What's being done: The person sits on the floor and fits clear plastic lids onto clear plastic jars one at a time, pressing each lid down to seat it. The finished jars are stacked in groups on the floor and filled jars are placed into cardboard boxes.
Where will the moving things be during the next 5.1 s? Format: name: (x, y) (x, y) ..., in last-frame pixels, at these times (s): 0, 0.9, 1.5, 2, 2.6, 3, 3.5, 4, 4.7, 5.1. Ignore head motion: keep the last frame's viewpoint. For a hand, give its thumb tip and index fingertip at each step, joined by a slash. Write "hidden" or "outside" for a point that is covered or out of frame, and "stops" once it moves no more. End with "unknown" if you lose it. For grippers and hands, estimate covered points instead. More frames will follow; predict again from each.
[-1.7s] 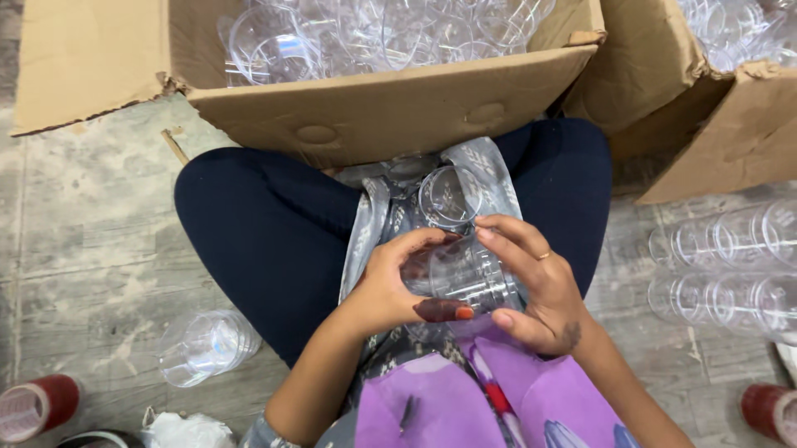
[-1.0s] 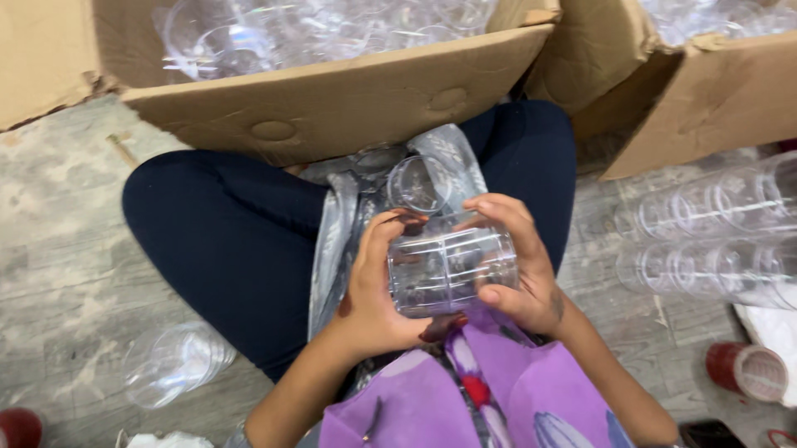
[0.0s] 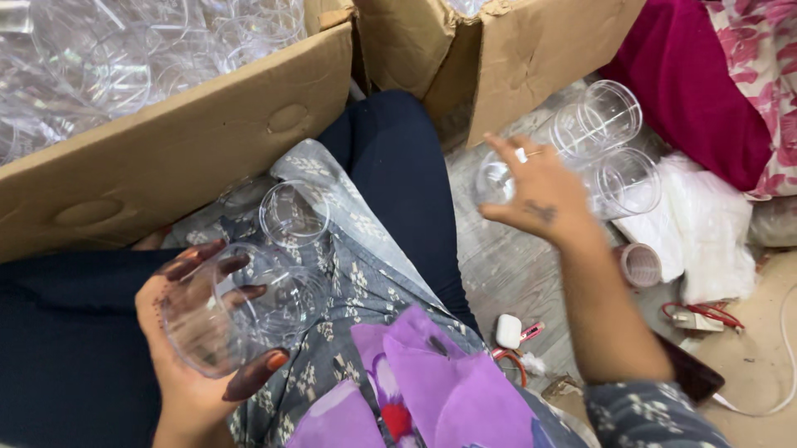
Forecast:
clear plastic jar: (501, 184) (469, 204) stops
clear plastic jar: (224, 311) (188, 304) (283, 294) (317, 289) (423, 284) (399, 282) (508, 184) (455, 202) (339, 275) (500, 190)
clear plastic lid: (504, 182) (481, 202) (481, 202) (481, 202) (481, 202) (481, 202) (481, 202) (481, 202) (481, 202) hidden
clear plastic lid: (294, 213) (282, 199) (323, 272) (355, 269) (430, 283) (411, 276) (524, 176) (476, 198) (372, 263) (506, 188)
left hand: (283, 355)/(186, 263) (199, 300)/(179, 268) (366, 317)/(289, 241) (391, 311)/(305, 246) (439, 335)/(418, 255) (422, 338)/(396, 256) (273, 241)/(261, 238) (217, 292)/(203, 277) (377, 319)/(342, 232) (320, 311)/(289, 237)
right hand: (492, 212)/(500, 143) (320, 222)/(301, 208) (349, 293)/(308, 219) (364, 262)/(329, 224) (476, 255)/(436, 217) (436, 284)/(410, 207) (487, 204)/(533, 143) (450, 231)/(479, 152) (387, 308)/(363, 207) (474, 217)/(511, 151)

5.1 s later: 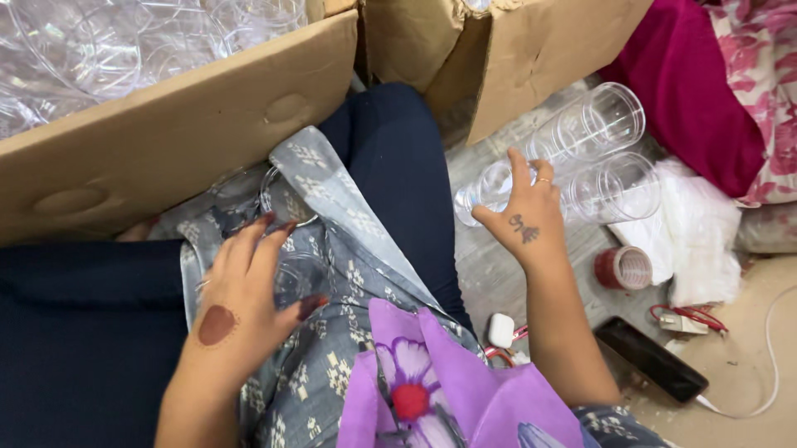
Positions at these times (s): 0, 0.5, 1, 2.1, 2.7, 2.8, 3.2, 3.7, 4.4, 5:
clear plastic jar: hidden hidden hidden (271, 270) (346, 306) (353, 305) (361, 295) (365, 293) (365, 273) (355, 289)
clear plastic jar: hidden hidden hidden (210, 282) (307, 323) (316, 324) (334, 313) (343, 304) (350, 281) (334, 293)
clear plastic lid: (289, 193) (289, 193) (289, 193) (438, 162) (343, 302) (354, 302) (364, 288) (367, 292) (365, 272) (352, 292)
left hand: (317, 306)/(288, 230) (291, 308)/(273, 261) (296, 287)/(263, 242) (199, 385)/(163, 190) (353, 382)/(299, 223) (366, 384)/(308, 229) (379, 357)/(321, 245) (384, 336)/(334, 253) (395, 315)/(348, 246) (373, 355)/(339, 258)
right hand: (473, 215)/(512, 150) (471, 209)/(525, 157) (379, 199)/(376, 158) (423, 181)/(441, 123) (379, 357)/(327, 245) (385, 352)/(334, 251) (385, 326)/(352, 241) (370, 328)/(350, 243) (367, 271)/(348, 227) (386, 326)/(345, 232)

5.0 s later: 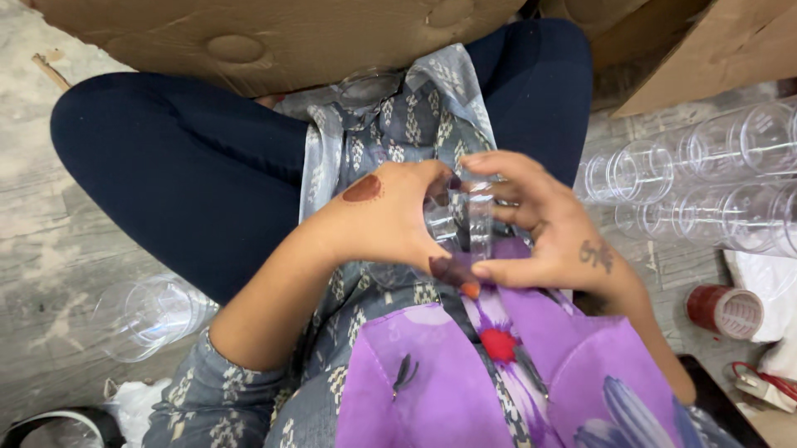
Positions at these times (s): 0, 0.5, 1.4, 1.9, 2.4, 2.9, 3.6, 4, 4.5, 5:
clear plastic jar: (463, 224) (459, 242) (456, 262) (458, 259) (459, 246) (594, 240) (627, 233) (673, 168) stops
clear plastic jar: (438, 221) (437, 242) (436, 266) (439, 264) (403, 253) (371, 244) (365, 253) (338, 251) (256, 179) (301, 165)
clear plastic lid: (481, 221) (472, 241) (468, 260) (469, 256) (470, 243) (618, 241) (645, 232) (685, 166) stops
clear plastic lid: (370, 87) (370, 87) (370, 87) (370, 87) (370, 87) (370, 87) (370, 87) (359, 91) (348, 96) (400, 79)
left hand: (465, 292)/(448, 190) (462, 298)/(441, 196) (472, 302)/(436, 206) (471, 301)/(443, 217) (457, 277)/(438, 195) (369, 313)/(378, 184) (355, 318)/(367, 197) (320, 326)/(332, 195) (200, 211)/(257, 129) (293, 187)/(284, 115)
right hand: (483, 270)/(476, 162) (480, 295)/(453, 198) (472, 307)/(458, 209) (478, 302)/(463, 205) (462, 292)/(448, 189) (564, 266)/(608, 199) (579, 243)/(654, 189) (610, 195)/(703, 135) (364, 108)/(340, 81) (435, 83)/(420, 65)

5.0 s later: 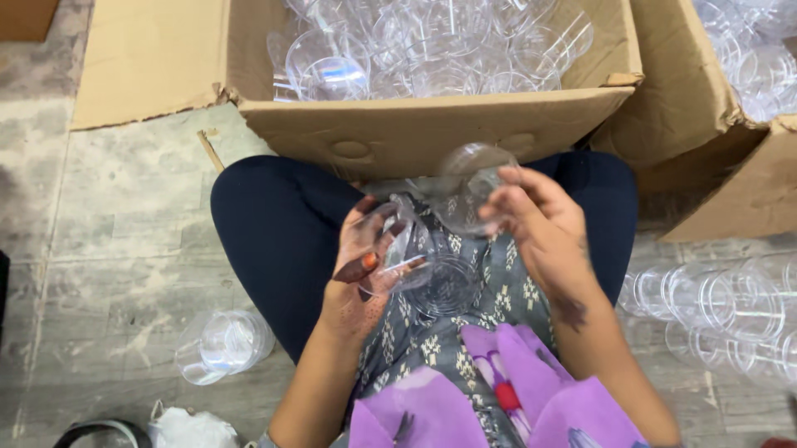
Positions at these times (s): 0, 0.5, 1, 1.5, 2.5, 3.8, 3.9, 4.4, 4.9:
clear plastic jar: (386, 246) (459, 273) (502, 292) (776, 327) (791, 303) stops
clear plastic jar: hidden hidden hidden hidden hidden (416, 288) (427, 293) (464, 292) (484, 300)
clear plastic lid: (477, 189) (491, 270) (529, 293) outside outside stops
clear plastic lid: (442, 286) (442, 286) (442, 286) (442, 286) (445, 278) (537, 298) (540, 302) (517, 300) (529, 306)
left hand: (372, 262)/(372, 201) (480, 312)/(448, 225) (518, 355)/(484, 255) (493, 328)/(478, 237) (447, 70)/(401, 39) (414, 343)/(418, 242) (415, 350)/(424, 235) (468, 335)/(465, 219) (503, 360)/(484, 259)
right hand: (504, 194)/(491, 177) (488, 330)/(482, 221) (513, 346)/(498, 233) (686, 328)/(794, 280) (421, 326)/(406, 254) (508, 360)/(518, 248) (518, 373)/(518, 247) (486, 371)/(511, 246) (508, 377)/(541, 250)

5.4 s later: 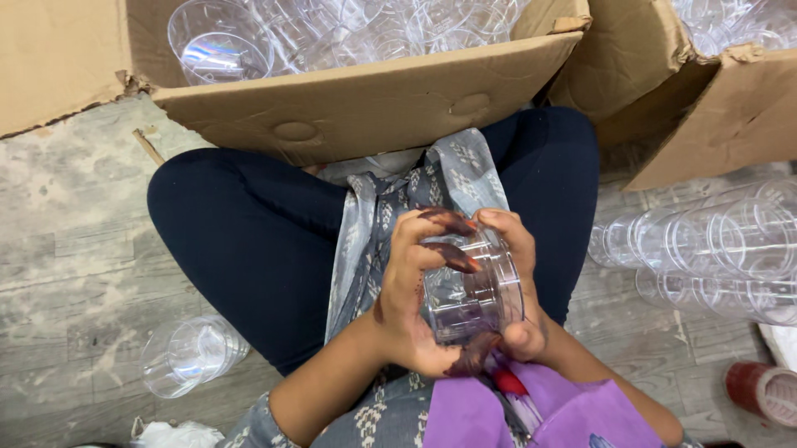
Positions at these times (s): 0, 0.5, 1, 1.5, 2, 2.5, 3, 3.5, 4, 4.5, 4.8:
clear plastic jar: (463, 286) (357, 221) (373, 220) (423, 244) (456, 284) (467, 292) (469, 295) (482, 255) (592, 312) (605, 293) (612, 283)
clear plastic lid: (502, 276) (528, 245) (537, 251) (484, 249) (476, 281) (483, 290) (486, 293) (497, 250) (605, 313) (614, 293) (621, 283)
left hand: (493, 333)/(462, 256) (446, 299)/(438, 221) (381, 246)/(352, 178) (415, 276)/(405, 194) (467, 336)/(462, 235) (488, 344)/(466, 239) (486, 346)/(462, 241) (499, 297)/(497, 193) (476, 337)/(520, 309) (459, 323)/(484, 286) (477, 325)/(491, 289)
right hand: (512, 335)/(488, 215) (522, 293)/(544, 184) (580, 269)/(545, 180) (459, 294)/(503, 195) (487, 334)/(466, 241) (499, 343)/(472, 251) (490, 341)/(468, 252) (500, 297)/(505, 208) (590, 334)/(625, 279) (582, 301)/(627, 294) (586, 286)/(627, 279)

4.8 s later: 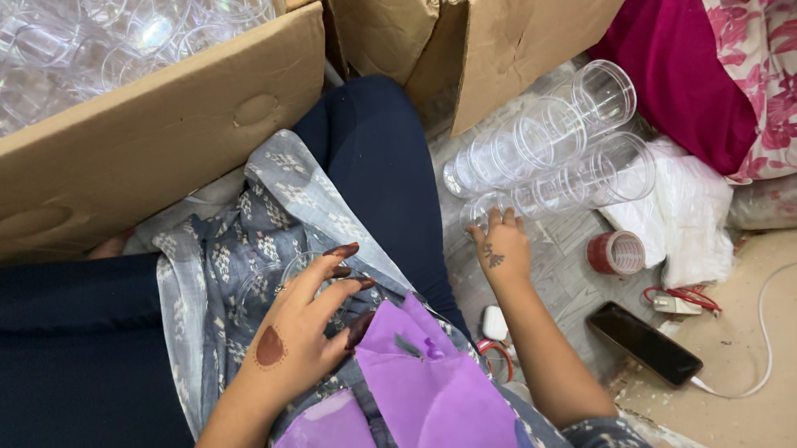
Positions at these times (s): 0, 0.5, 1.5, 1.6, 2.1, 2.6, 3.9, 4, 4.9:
clear plastic jar: hidden hidden outside outside outside (272, 262) (291, 307) (302, 313) (519, 205)
clear plastic lid: (492, 212) (493, 204) hidden hidden hidden hidden (478, 236) (478, 236) hidden
clear plastic lid: (308, 276) (331, 260) (365, 237) (385, 224) (379, 176) (303, 243) (317, 291) (327, 299) (527, 203)
left hand: (367, 325)/(365, 285) (333, 318)/(330, 269) outside outside outside (279, 270)/(263, 183) (346, 341)/(264, 275) (356, 359)/(256, 266) (283, 316)/(280, 267)
right hand: (466, 226)/(496, 205) (468, 219)/(496, 197) (387, 257)/(333, 217) (392, 259)/(354, 192) (394, 198)/(377, 134) (336, 233)/(295, 200) (364, 333)/(293, 233) (362, 336)/(296, 232) (487, 230)/(521, 181)

